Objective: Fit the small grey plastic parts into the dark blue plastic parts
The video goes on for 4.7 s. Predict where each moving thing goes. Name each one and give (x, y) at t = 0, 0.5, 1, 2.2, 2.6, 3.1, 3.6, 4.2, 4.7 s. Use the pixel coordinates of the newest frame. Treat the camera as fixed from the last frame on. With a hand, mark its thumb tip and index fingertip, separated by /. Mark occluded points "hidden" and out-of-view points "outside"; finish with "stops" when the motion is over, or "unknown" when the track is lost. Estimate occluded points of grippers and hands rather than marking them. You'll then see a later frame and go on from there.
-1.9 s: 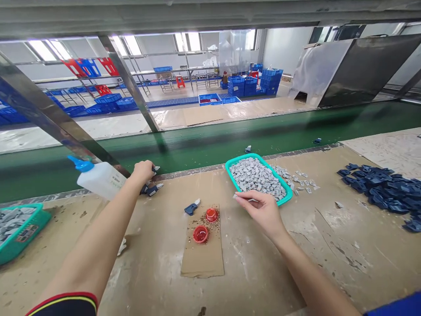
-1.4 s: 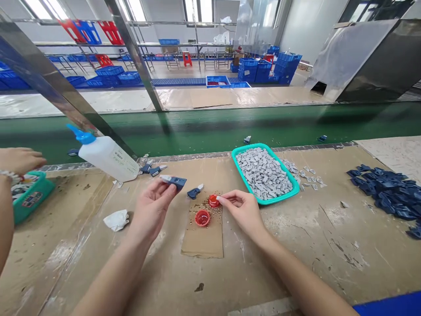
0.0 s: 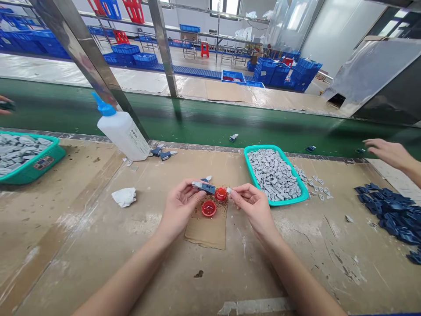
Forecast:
dark blue plastic part: (206, 187) (215, 197) (219, 189) (176, 125) (176, 125) (176, 125) (176, 125) hidden hidden
dark blue plastic part: (234, 137) (234, 137) (234, 137) (193, 131) (195, 134) (192, 175) (210, 186) (220, 197) (206, 166)
small grey plastic part: (229, 190) (221, 201) (221, 195) hidden hidden hidden hidden hidden hidden
small grey plastic part: hidden hidden hidden hidden (240, 186) (225, 190) (228, 189) (225, 200) (212, 173)
left hand: (206, 192)/(203, 185) (216, 202)/(217, 194) (221, 204)/(221, 183) (196, 134)/(193, 130) (200, 142)/(197, 135) (198, 182)/(189, 174) (213, 192)/(209, 184) (222, 202)/(222, 193) (213, 171)/(212, 158)
right hand: (231, 193)/(232, 194) (223, 201)/(226, 200) (224, 196)/(221, 201) (267, 174)/(267, 179) (244, 187)/(240, 187) (226, 190)/(226, 191) (232, 191)/(230, 192) (225, 201)/(229, 200) (269, 176)/(265, 176)

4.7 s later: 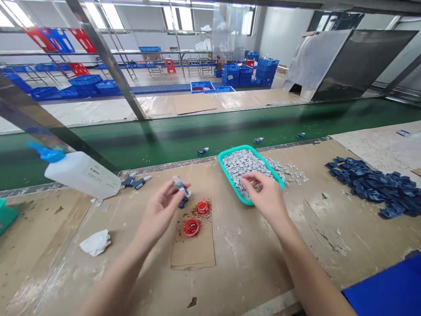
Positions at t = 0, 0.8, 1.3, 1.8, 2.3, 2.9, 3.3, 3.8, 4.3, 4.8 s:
dark blue plastic part: (181, 186) (159, 154) stops
dark blue plastic part: (203, 151) (190, 150) (182, 175) (165, 204) (177, 208) (189, 216) (194, 205) (175, 150) (161, 154) (161, 154)
dark blue plastic part: (259, 140) (259, 140) (259, 140) (259, 140) (259, 140) (259, 140) (259, 140) (259, 140) (198, 149) (160, 197)
small grey plastic part: hidden hidden (221, 201) (207, 204) (204, 205) (196, 219) (197, 210) hidden hidden hidden
small grey plastic part: hidden hidden hidden hidden hidden hidden hidden hidden (233, 182) (206, 205)
left hand: (185, 191)/(184, 178) (193, 152)/(192, 149) (178, 174)/(187, 170) (168, 205)/(170, 197) (181, 210)/(178, 204) (194, 221)/(192, 210) (199, 216)/(193, 193) (175, 156)/(176, 144) (187, 154)/(190, 150) (175, 196)/(168, 187)
right hand: (241, 181)/(239, 182) (250, 178)/(247, 183) (219, 203)/(222, 203) (207, 205)/(209, 208) (204, 206)/(207, 209) (196, 219)/(204, 216) (212, 205)/(212, 202) (243, 185)/(244, 186) (235, 184)/(232, 184) (206, 205)/(208, 207)

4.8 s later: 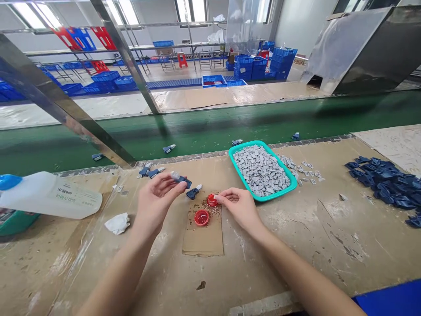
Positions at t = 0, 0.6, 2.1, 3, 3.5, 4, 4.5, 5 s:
dark blue plastic part: (182, 180) (193, 202) (183, 143) (74, 157) stops
dark blue plastic part: (237, 141) (237, 141) (237, 141) (183, 182) (180, 187) (180, 188) (184, 190) (195, 199)
small grey plastic part: hidden hidden hidden (233, 188) (216, 196) (214, 201) stops
left hand: (187, 186)/(181, 177) (197, 207)/(189, 199) (183, 148)/(183, 137) (186, 183)/(180, 178) (188, 190)/(183, 185) (188, 190)/(181, 186) (193, 193)/(186, 183) (205, 203)/(197, 194)
right hand: (216, 197)/(217, 199) (214, 199)/(217, 201) (250, 176)/(248, 177) (236, 188)/(232, 186) (215, 198)/(217, 196) (216, 203)/(217, 203) stops

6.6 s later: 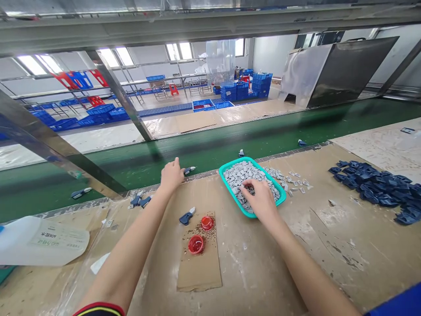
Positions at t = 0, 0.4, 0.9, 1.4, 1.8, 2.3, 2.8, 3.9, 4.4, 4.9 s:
dark blue plastic part: (183, 170) (163, 173) (171, 217) (188, 225) (194, 231) (188, 212) (179, 168) (112, 197) stops
dark blue plastic part: (241, 153) (241, 153) (241, 153) (241, 153) (241, 153) (241, 153) (241, 153) (168, 215) (162, 235) (176, 240)
small grey plastic part: hidden (220, 204) (208, 222) (206, 223) (206, 231) (194, 215) hidden hidden hidden hidden
small grey plastic part: hidden hidden hidden hidden hidden hidden hidden (214, 216) (206, 223) (205, 227)
left hand: (182, 170)/(178, 160) (167, 178)/(166, 169) (178, 219)/(170, 214) (198, 229)/(193, 221) (206, 236)/(199, 228) (195, 220)/(198, 203) (175, 176)/(179, 165) (177, 216)/(172, 208) (181, 233)/(171, 230) (193, 239)/(185, 235)
right hand: (243, 187)/(243, 186) (223, 204)/(216, 201) (207, 222)/(209, 224) (207, 224)/(211, 225) (205, 232)/(212, 228) (225, 203)/(228, 203) (239, 192)/(234, 190) (216, 218)/(214, 216) (206, 223)/(211, 225) (205, 227)/(210, 229)

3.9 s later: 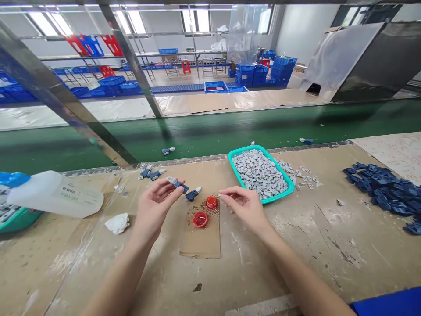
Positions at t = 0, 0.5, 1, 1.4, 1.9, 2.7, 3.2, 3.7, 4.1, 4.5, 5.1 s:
dark blue plastic part: (179, 184) (170, 203) (179, 211) (179, 215) (195, 197) (160, 169) (142, 155) stops
dark blue plastic part: (253, 143) (253, 143) (253, 143) (253, 143) (253, 143) (253, 143) (205, 156) (175, 202) (179, 205) (189, 212) (199, 214)
small grey plastic part: (220, 195) (211, 201) (210, 203) (203, 212) (205, 202) hidden hidden hidden hidden hidden hidden
small grey plastic part: hidden hidden hidden hidden hidden hidden (249, 180) (214, 200) (212, 201) (207, 209) (208, 218)
left hand: (184, 190)/(179, 181) (186, 206)/(177, 202) (198, 212)/(190, 208) (204, 216)/(195, 211) (204, 206)/(206, 188) (200, 147)/(196, 147) (206, 158)/(206, 152) (181, 205)/(175, 201) (187, 209)/(181, 206) (200, 216)/(191, 211) (209, 227)/(203, 211)
right hand: (222, 196)/(219, 195) (210, 200)/(214, 203) (211, 203)/(214, 206) (203, 210)/(209, 212) (222, 195)/(225, 193) (248, 179)/(248, 178) (246, 183)/(247, 180) (214, 200)/(217, 203) (212, 200)/(215, 202) (208, 209)/(211, 211) (204, 221)/(211, 212)

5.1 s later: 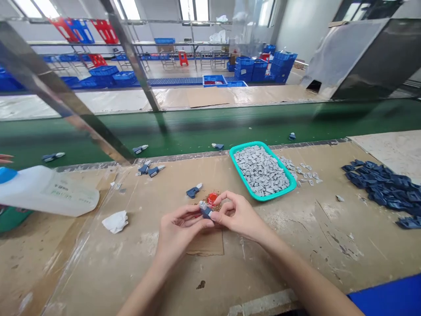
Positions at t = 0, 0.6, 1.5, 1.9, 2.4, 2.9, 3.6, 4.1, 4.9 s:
dark blue plastic part: (206, 211) (190, 142) (135, 149) stops
dark blue plastic part: (218, 146) (218, 146) (197, 160) (182, 191) (193, 200) (202, 205) (190, 154) (185, 152) (173, 148)
dark blue plastic part: (292, 135) (292, 135) (292, 135) (292, 135) (292, 135) (292, 135) (292, 135) (292, 135) (180, 182)
small grey plastic part: hidden hidden (223, 194) (215, 197) (216, 195) (211, 205) hidden hidden hidden
left hand: (213, 223)/(206, 208) (186, 147)/(186, 136) (197, 167)/(196, 156) (188, 197)/(181, 191) (202, 204)/(193, 197) (211, 211)/(200, 203) (194, 162)/(191, 148) (210, 142)/(207, 137) (187, 188)/(182, 174)
right hand: (208, 217)/(214, 208) (251, 181)/(252, 179) (224, 194)/(222, 196) (216, 197)/(217, 200) (217, 196)/(218, 198) (211, 206)/(216, 207) (255, 175)/(254, 175) (250, 172)/(247, 175) (217, 195)/(218, 197)

